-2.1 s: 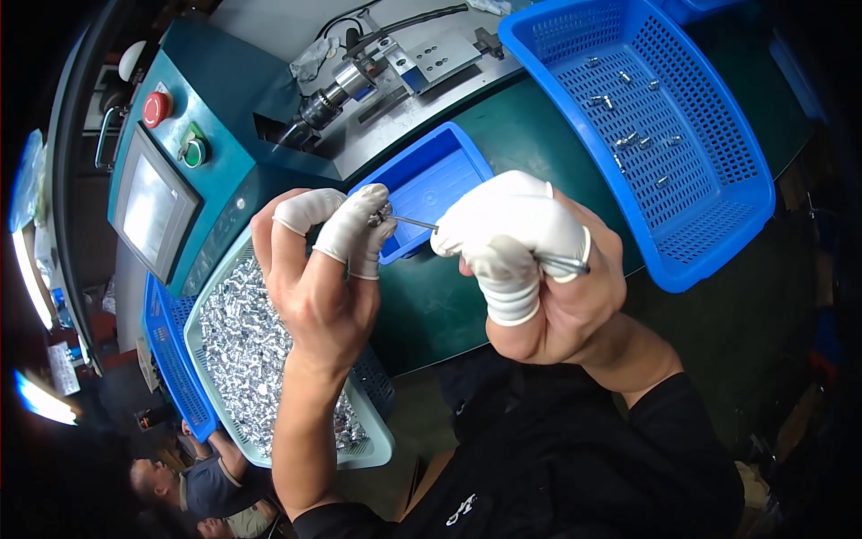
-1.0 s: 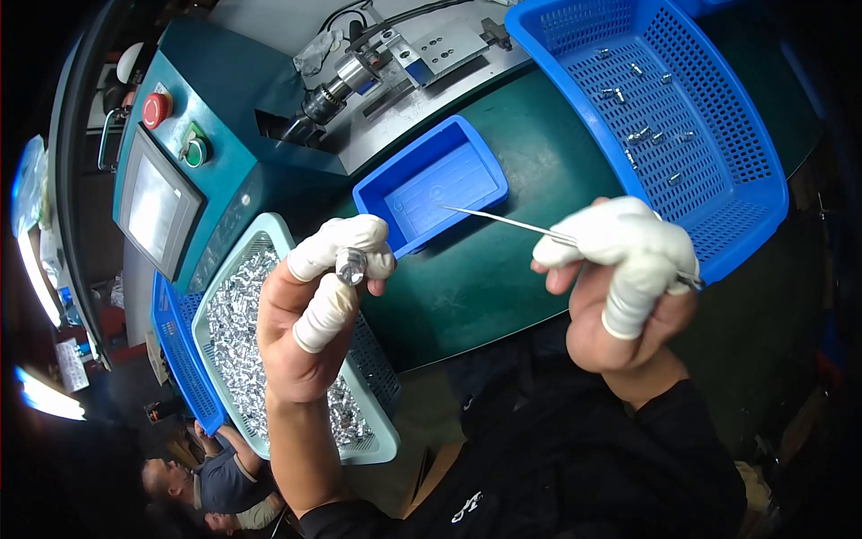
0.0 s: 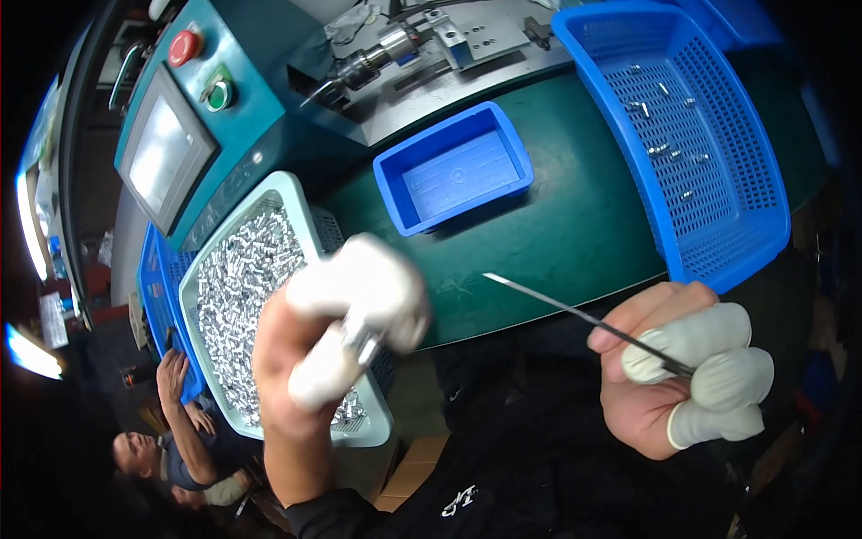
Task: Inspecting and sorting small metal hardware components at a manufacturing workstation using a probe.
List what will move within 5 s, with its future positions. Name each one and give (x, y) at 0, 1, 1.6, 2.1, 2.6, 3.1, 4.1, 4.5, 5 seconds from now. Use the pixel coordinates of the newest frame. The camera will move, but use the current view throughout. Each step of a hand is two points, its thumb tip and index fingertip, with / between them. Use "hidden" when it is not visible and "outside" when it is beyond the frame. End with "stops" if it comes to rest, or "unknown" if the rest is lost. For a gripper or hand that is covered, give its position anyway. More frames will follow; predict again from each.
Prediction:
thin metal probe: (606, 327) (523, 388) (486, 384) (545, 359) (585, 262) (594, 241) (594, 204) (587, 186) (592, 192)
small silver metal fitting: (364, 337) (502, 413) (480, 405) (495, 385) (515, 336) hidden hidden hidden hidden
left hand: (353, 372)/(388, 306) (518, 430)/(496, 401) (493, 419)/(469, 396) (509, 402)/(492, 374) (517, 346)/(514, 312) (499, 286)/(489, 255) (482, 264)/(468, 250) (480, 247)/(465, 241) (469, 253)/(460, 240)
right hand: (729, 456)/(702, 367) (615, 508)/(550, 430) (542, 479)/(512, 409) (608, 404)/(580, 367) (642, 266)/(609, 261) (641, 242)/(612, 235) (632, 206)/(608, 196) (616, 173)/(593, 172) (628, 183)/(603, 180)

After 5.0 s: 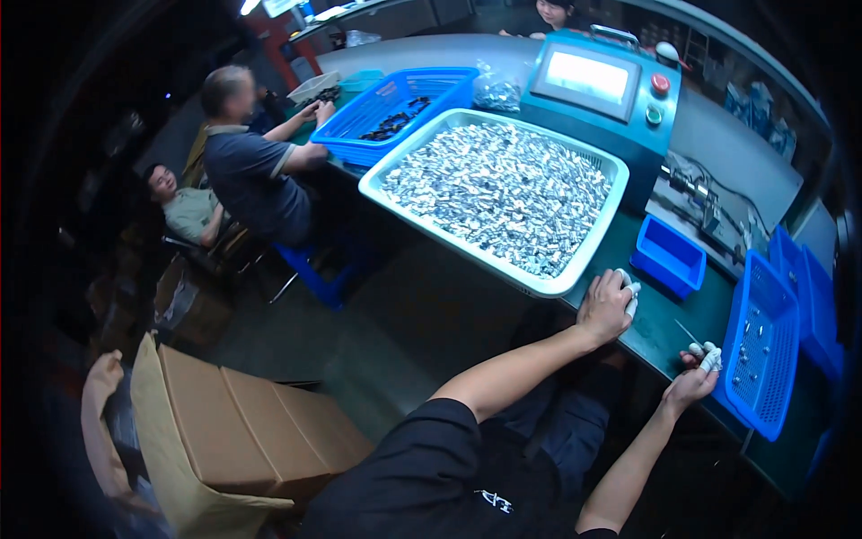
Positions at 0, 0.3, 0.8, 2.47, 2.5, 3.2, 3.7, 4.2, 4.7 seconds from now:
thin metal probe: (698, 344) (702, 361) (707, 374) (693, 354) (693, 354) (697, 380) (712, 365) (709, 368) (697, 365)
small silver metal fitting: hidden hidden hidden (702, 327) (703, 328) (680, 300) (680, 313) (679, 332) (684, 327)
left hand: (632, 302)/(635, 291) (645, 314)/(653, 300) (653, 312)/(658, 295) (700, 321)/(704, 316) (701, 323)/(705, 317) (675, 295)/(685, 285) (675, 308)/(684, 298) (673, 336)/(683, 325) (679, 325)/(688, 317)
right hand: (717, 352)/(707, 342) (721, 375)/(712, 362) (723, 392)/(715, 378) (704, 368)/(693, 361) (704, 368)/(693, 360) (704, 417)/(699, 399) (721, 401)/(716, 383) (719, 398)/(712, 385) (706, 397)/(699, 385)

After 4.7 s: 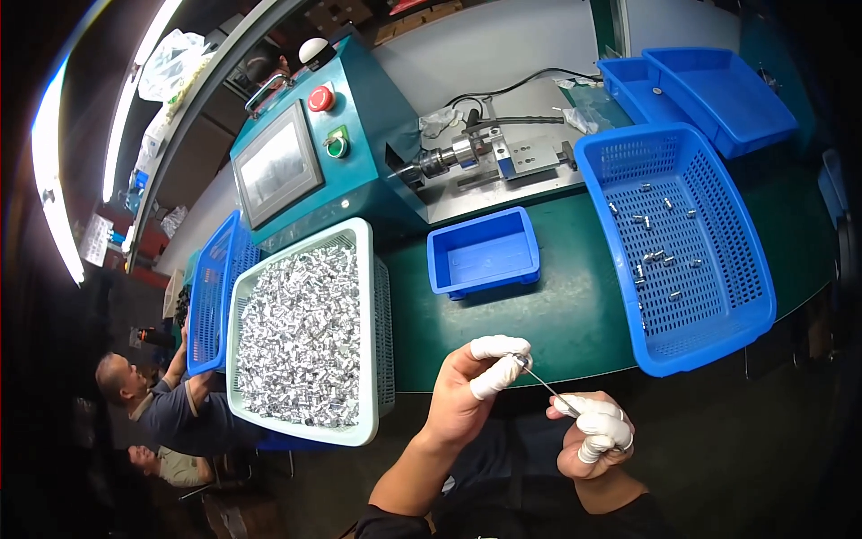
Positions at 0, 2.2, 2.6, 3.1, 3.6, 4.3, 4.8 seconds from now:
thin metal probe: (562, 400) (577, 313) (588, 326) (595, 326) (564, 354) (557, 395) (549, 381)
small silver metal fitting: hidden hidden hidden hidden hidden (486, 411) (487, 376)
left hand: (511, 367)/(520, 345) (606, 405)/(618, 350) (297, 378)/(284, 358) (322, 351)/(311, 346) (318, 375)/(309, 362) (498, 433)/(482, 396) (495, 399)/(478, 361)
right hand: (591, 437)/(582, 414) (588, 347)/(583, 325) (603, 341)/(592, 324) (618, 340)/(603, 322) (594, 369)/(572, 349) (627, 459)/(578, 413) (623, 421)/(583, 394)

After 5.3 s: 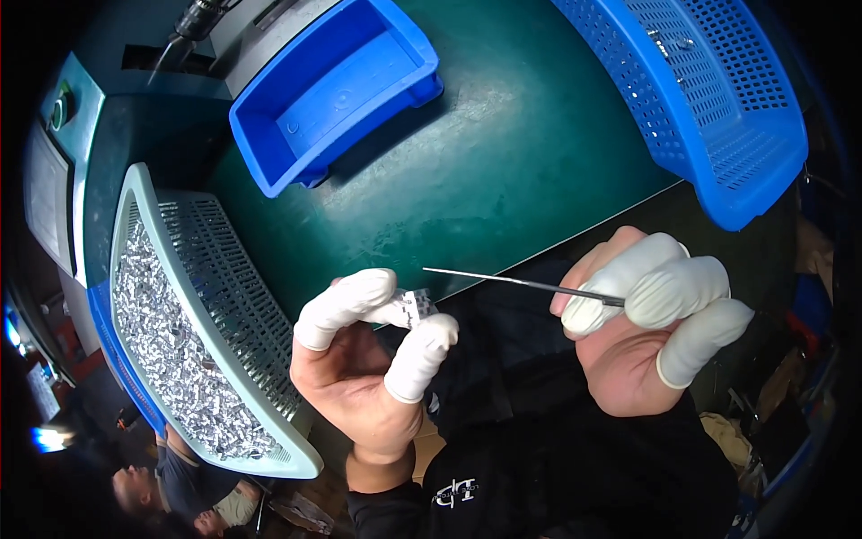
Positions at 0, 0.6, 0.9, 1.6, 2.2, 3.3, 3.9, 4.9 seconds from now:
thin metal probe: (555, 288) (577, 282) (552, 283) (311, 76) (364, 117) (495, 259) (427, 243) (370, 243)
small silver metal fitting: (416, 307) (436, 310) (415, 324) (411, 341) (393, 353) (360, 226) (368, 200) (377, 196)
small solid blue plastic bin: (334, 94) (334, 94) (334, 94) (334, 94) (340, 125) (380, 149) stops
left hand: (453, 335)/(370, 279) (457, 323)/(405, 286) (411, 356)/(394, 270) (392, 369)/(386, 278) (404, 383)/(369, 335) (385, 237)/(333, 216) (396, 202)/(343, 187) (402, 204)/(355, 191)
right hand: (729, 354)/(635, 317) (742, 344)/(648, 309) (731, 326)/(622, 297) (368, 88)/(332, 80) (403, 120)/(370, 102) (565, 388)/(502, 234) (462, 316)/(448, 243) (390, 286)/(395, 239)

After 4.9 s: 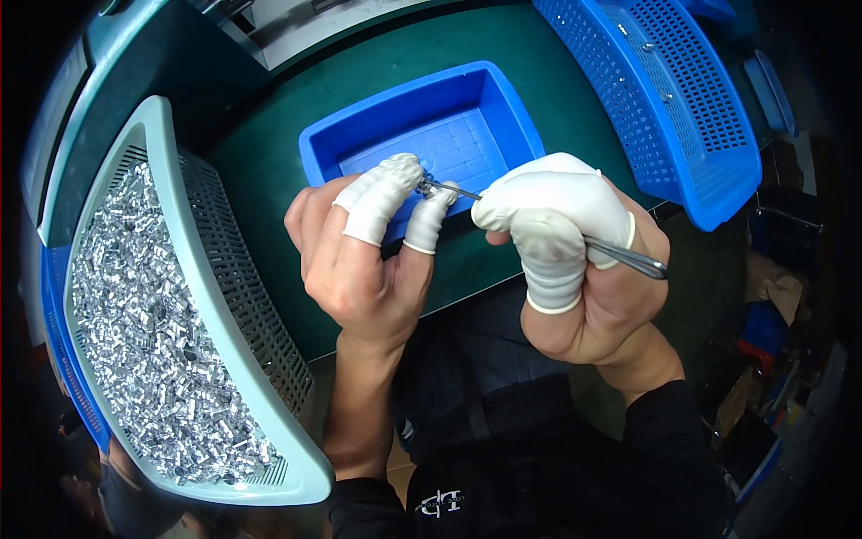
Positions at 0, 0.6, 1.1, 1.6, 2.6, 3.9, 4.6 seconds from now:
thin metal probe: (477, 198) (549, 228) (499, 207) (483, 196) (448, 196) (457, 204) (576, 205)
small silver metal fitting: (424, 183) (422, 176) (416, 179) (419, 180) (435, 182) (430, 186) (404, 193)
left hand: (442, 197)/(410, 173) (437, 186)/(410, 169) (436, 191)/(404, 166) (440, 194)/(403, 165) (443, 192)/(417, 167) (445, 200)/(416, 173) (438, 203)/(395, 183)
right hand: (502, 234)/(493, 201) (567, 326)/(544, 219) (524, 277)/(510, 206) (506, 247)/(497, 194) (478, 220)/(470, 192) (469, 266)/(463, 200) (674, 274)/(591, 215)

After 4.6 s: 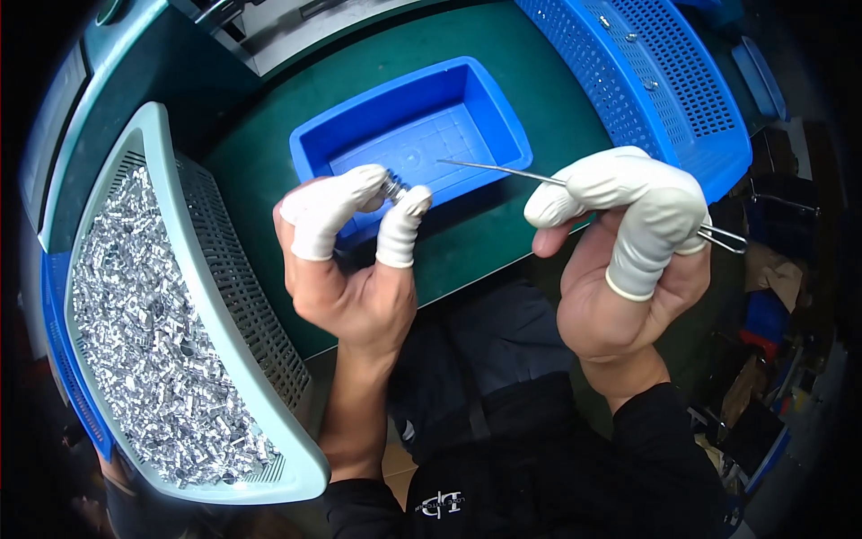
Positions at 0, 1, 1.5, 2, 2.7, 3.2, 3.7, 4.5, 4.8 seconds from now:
thin metal probe: (555, 182) (544, 207) (530, 228) (532, 233) (499, 184) (599, 214) (560, 235) (487, 266) (491, 191)
small silver metal fitting: (393, 186) (364, 207) (373, 205) (389, 214) (415, 200) (381, 191) (349, 200) (388, 223) (408, 207)
left hand: (427, 195)/(384, 175) (374, 227)/(326, 170) (390, 224)/(348, 171) (409, 228)/(362, 182) (430, 197)/(402, 168) (391, 200)/(358, 167) (368, 218)/(332, 164) (406, 236)/(377, 200) (422, 216)/(394, 178)
right hand: (657, 240)/(573, 192) (670, 311)/(564, 204) (644, 358)/(552, 228) (606, 397)/(532, 247) (570, 204)/(521, 199) (701, 325)/(634, 210) (645, 415)/(585, 233) (554, 363)/(509, 267) (606, 230)/(519, 184)

